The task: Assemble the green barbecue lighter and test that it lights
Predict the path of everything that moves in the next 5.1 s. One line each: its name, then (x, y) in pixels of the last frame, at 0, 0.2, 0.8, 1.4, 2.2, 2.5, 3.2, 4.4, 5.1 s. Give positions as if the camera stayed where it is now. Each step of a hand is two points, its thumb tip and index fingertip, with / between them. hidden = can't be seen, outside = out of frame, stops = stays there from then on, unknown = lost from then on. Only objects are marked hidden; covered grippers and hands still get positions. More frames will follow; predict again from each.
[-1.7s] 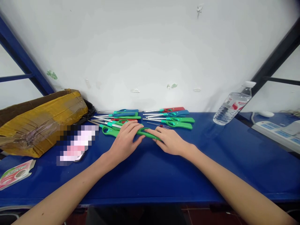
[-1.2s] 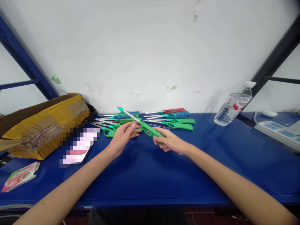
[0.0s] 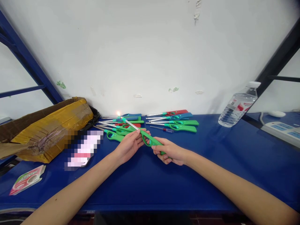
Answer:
green barbecue lighter: (146, 137) (146, 137) (146, 137) (144, 136) (139, 132) (140, 133) (145, 138) (144, 136) (145, 133)
left hand: (142, 129)/(146, 130) (141, 129)/(146, 130) (143, 129)/(147, 131) (149, 134)/(150, 132) (147, 134)/(146, 129) (149, 135)/(147, 130) (147, 133)/(149, 134) (150, 135)/(150, 138) (147, 134)/(149, 135)
right hand: (151, 149)/(150, 144) (151, 149)/(150, 144) (149, 149)/(150, 146) (152, 147)/(146, 140) (155, 146)/(151, 145) (156, 144)/(153, 146) (150, 143)/(145, 140) (148, 145)/(146, 144) (156, 146)/(153, 128)

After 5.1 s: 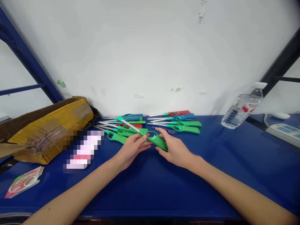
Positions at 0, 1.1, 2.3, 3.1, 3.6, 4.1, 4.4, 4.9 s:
green barbecue lighter: (146, 134) (140, 133) (141, 130) (142, 132) stops
left hand: (149, 135)/(151, 136) (145, 131)/(145, 129) (129, 119)/(134, 122) (139, 126)/(145, 125) (141, 128)/(146, 127) (135, 122)/(143, 123) (138, 125)/(146, 126) (136, 124)/(146, 125)
right hand: (158, 148)/(155, 129) (160, 136)/(156, 136) (162, 133)/(161, 136) (164, 130)/(163, 138) (166, 132)/(163, 138) (166, 129)/(165, 139) (168, 129)/(164, 136) (164, 129)/(160, 137)

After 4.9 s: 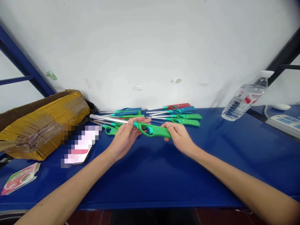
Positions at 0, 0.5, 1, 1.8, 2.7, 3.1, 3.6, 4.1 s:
green barbecue lighter: (141, 127) (139, 124) (130, 127) (132, 126) (135, 126) (122, 116) (118, 116) (118, 117)
left hand: (134, 117)/(145, 117) (137, 117)/(143, 118) (129, 118)/(134, 117) (129, 115)/(133, 111) (143, 132)/(149, 123) (130, 119)/(136, 116) (125, 119)/(130, 115) (128, 120)/(132, 111)
right hand: (164, 121)/(159, 131) (180, 112)/(161, 112) (182, 110)/(160, 113) (155, 133)/(153, 132) (156, 129)/(156, 131) (159, 128)/(156, 129) (157, 132)/(154, 132) (156, 132)/(153, 135)

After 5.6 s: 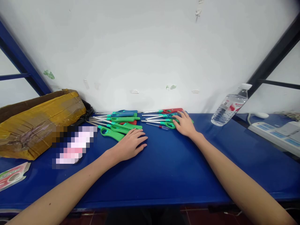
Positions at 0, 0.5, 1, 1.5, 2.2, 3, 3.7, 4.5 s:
blue barbecue lighter: (170, 116) (169, 116) (166, 117) (146, 140) (146, 138) (147, 138) (145, 136) (144, 138)
left hand: (145, 145)/(148, 139) (145, 145)/(149, 139) (142, 135)/(149, 131) (143, 145)/(146, 138) (142, 139)/(144, 137) (142, 137)/(145, 134) (141, 138)/(144, 132) (146, 139)/(148, 132)
right hand: (174, 120)/(172, 117) (173, 121)/(174, 120) (169, 122)/(169, 123) (151, 145)/(153, 145) (160, 131)/(159, 132) (157, 143)/(155, 136) (165, 128)/(164, 129) (156, 139)/(154, 137)

